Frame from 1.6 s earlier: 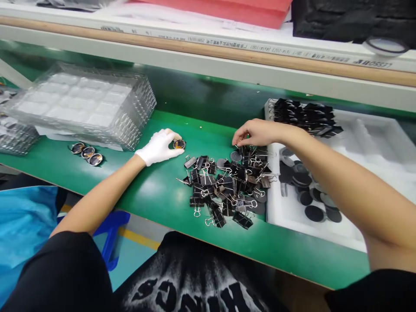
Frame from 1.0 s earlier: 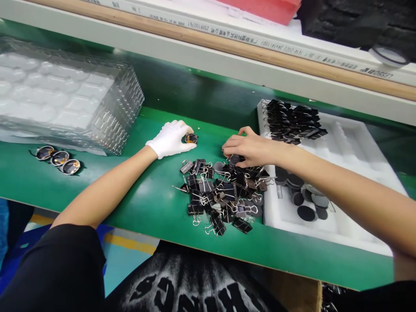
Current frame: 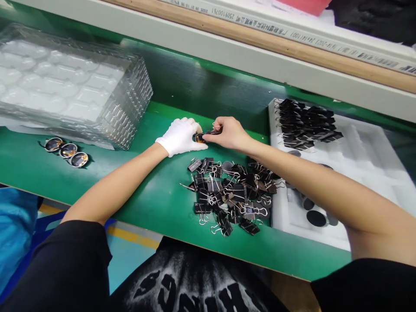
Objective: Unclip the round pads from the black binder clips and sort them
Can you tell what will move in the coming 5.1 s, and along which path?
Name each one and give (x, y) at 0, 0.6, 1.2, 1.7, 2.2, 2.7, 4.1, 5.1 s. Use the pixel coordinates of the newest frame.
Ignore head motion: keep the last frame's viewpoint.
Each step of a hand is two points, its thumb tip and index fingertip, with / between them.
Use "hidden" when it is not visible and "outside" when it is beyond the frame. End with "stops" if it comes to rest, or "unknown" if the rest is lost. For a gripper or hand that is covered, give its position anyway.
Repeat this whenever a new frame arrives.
round speaker part with orange center: (199, 138) (200, 139) (201, 139) (200, 139) (206, 143) hidden hidden hidden
dark round pad: (211, 134) (204, 137) (201, 137) (200, 137) (207, 142) (216, 141) (211, 137) (215, 136)
black binder clip: (216, 133) (216, 135) (221, 133) (224, 141) (223, 144) (223, 143) (204, 135) (207, 133)
black binder clip: hidden hidden hidden hidden hidden hidden (234, 155) (223, 140)
left hand: (204, 146)/(197, 134) (205, 147)/(198, 134) (205, 145)/(200, 133) (205, 145)/(200, 132) (206, 148)/(205, 138) (218, 148)/(215, 138) (206, 143)/(211, 130) (210, 140)/(212, 130)
right hand: (203, 138)/(216, 133) (203, 144)/(220, 134) (208, 125)/(226, 130) (218, 125)/(233, 142) (221, 111)/(218, 112) (224, 116)/(222, 115) (236, 154)/(233, 152) (231, 110)/(227, 111)

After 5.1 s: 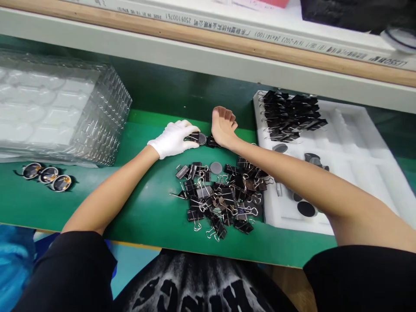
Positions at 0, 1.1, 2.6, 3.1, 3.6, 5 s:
dark round pad: (202, 139) (212, 134) hidden hidden hidden hidden
black binder clip: (194, 137) (204, 133) hidden hidden hidden hidden
black binder clip: (211, 141) (220, 135) hidden hidden hidden hidden
round speaker part with orange center: (62, 183) (62, 183) hidden (77, 192) (161, 161) (204, 146)
round speaker part with orange center: (49, 175) (49, 175) (49, 175) (59, 186) hidden (151, 158)
dark round pad: hidden hidden hidden hidden (291, 168) (204, 143)
left hand: (197, 144)/(199, 133) (202, 111)/(194, 139) (95, 186)/(78, 178) (67, 183)/(54, 172) (169, 170)/(156, 149) (208, 151)/(203, 139)
right hand: (215, 111)/(212, 111) (216, 138)/(216, 135) unknown

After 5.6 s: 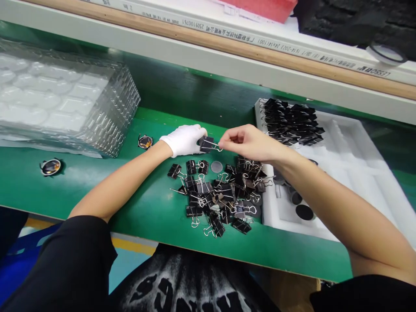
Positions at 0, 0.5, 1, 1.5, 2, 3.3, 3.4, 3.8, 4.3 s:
dark round pad: (202, 141) (203, 140) (202, 141) (208, 143) (203, 142) (203, 136) (200, 136) (203, 128) (210, 129)
black binder clip: (207, 145) (216, 143) (215, 144) (216, 144) (208, 137) (207, 136) (203, 137) (208, 126) (214, 129)
black binder clip: (203, 167) (203, 167) (203, 167) (203, 167) (203, 167) (223, 146) (224, 146) (227, 141) (228, 147)
black binder clip: (191, 167) (191, 167) (191, 167) (191, 167) (191, 167) (222, 153) (223, 151) (224, 146) (225, 152)
left hand: (204, 149)/(203, 139) (201, 148)/(206, 134) (205, 148)/(195, 138) (214, 150)/(200, 139) (208, 149)/(192, 136) (206, 146)/(209, 136) (207, 148)/(207, 139) (211, 139)/(217, 126) (222, 141)/(223, 135)
right hand: (214, 149)/(221, 151) (220, 141)/(228, 143) (208, 111)/(210, 114) (220, 112)/(217, 117) (209, 126)/(210, 129) (221, 153)/(215, 135) (221, 153)/(217, 139) (224, 144)/(220, 139) (229, 150)/(225, 144)

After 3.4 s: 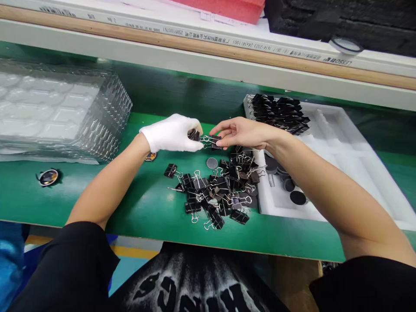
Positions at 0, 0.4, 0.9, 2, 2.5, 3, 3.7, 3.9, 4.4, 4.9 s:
dark round pad: (192, 134) (194, 126) (200, 127) (197, 113) (197, 138) (196, 138) (200, 143) (203, 143) (206, 137) (221, 138)
black binder clip: (196, 135) (199, 124) (203, 126) (204, 112) (190, 134) (189, 137) (192, 143) (195, 142) (201, 137) (215, 137)
black binder clip: (216, 142) (218, 137) (219, 142) (231, 126) (217, 136) (210, 143) (211, 145) (211, 145) (212, 137) (228, 137)
black binder clip: (215, 147) (216, 142) (217, 146) (195, 140) (191, 160) stops
left hand: (200, 145)/(200, 137) (202, 136)/(207, 124) (212, 136)/(213, 131) (210, 119)/(213, 107) (194, 141)/(198, 133) (191, 143)/(185, 136) (194, 149)/(190, 141) (196, 149)/(192, 141) (200, 141)/(196, 137) (211, 124)/(205, 136)
right hand: (213, 148)/(209, 136) (214, 139)/(212, 135) (219, 143)/(215, 139) (227, 131)/(228, 120) (220, 142)/(219, 134) (208, 140)/(225, 144) (210, 116)/(212, 114) (213, 117)/(213, 114) (212, 104)/(206, 112) (230, 140)/(225, 135)

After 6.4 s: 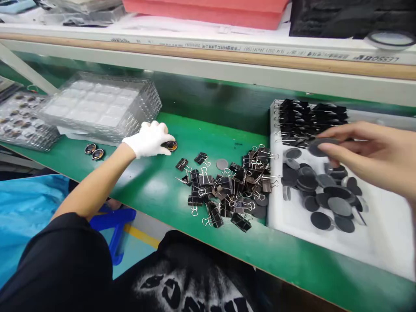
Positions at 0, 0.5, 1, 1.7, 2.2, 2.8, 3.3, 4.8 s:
round speaker part with orange center: (170, 146) (209, 144) hidden hidden hidden hidden hidden hidden
black binder clip: (201, 159) (201, 159) (201, 159) (218, 145) (221, 147) (220, 145) (207, 141) (206, 142)
dark round pad: (323, 146) (215, 142) (211, 142) (206, 140) (208, 145) (212, 145) (204, 148) (213, 142)
black binder clip: hidden hidden hidden hidden hidden hidden (250, 155) (223, 145)
left hand: (170, 154)/(172, 142) (212, 152)/(209, 142) (212, 149)/(201, 138) (207, 146)/(206, 136) (209, 151)/(205, 142) (215, 151)/(210, 142) (202, 154)/(213, 139) (212, 149)/(206, 138)
right hand: (321, 146)/(315, 137) (211, 141)/(216, 137) (205, 149)/(219, 151) (219, 142)/(228, 143) (220, 116)/(222, 120) (222, 112)/(223, 118) (252, 158)/(261, 163) (223, 120)/(224, 116)

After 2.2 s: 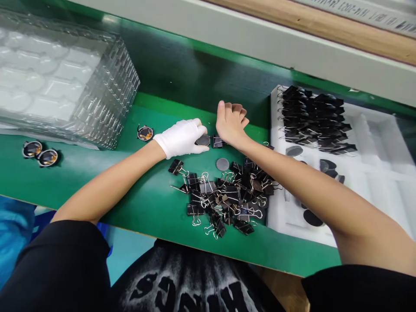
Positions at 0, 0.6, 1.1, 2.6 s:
black binder clip: (218, 142) (217, 140) (206, 139) (202, 137)
black binder clip: hidden hidden (252, 154) (219, 139)
left hand: (206, 148)/(200, 136) (213, 148)/(205, 137) (199, 153)/(211, 134) (209, 147)/(201, 131)
right hand: (220, 104)/(219, 108) (223, 100)/(220, 106) (254, 158)/(264, 163) (222, 110)/(221, 104)

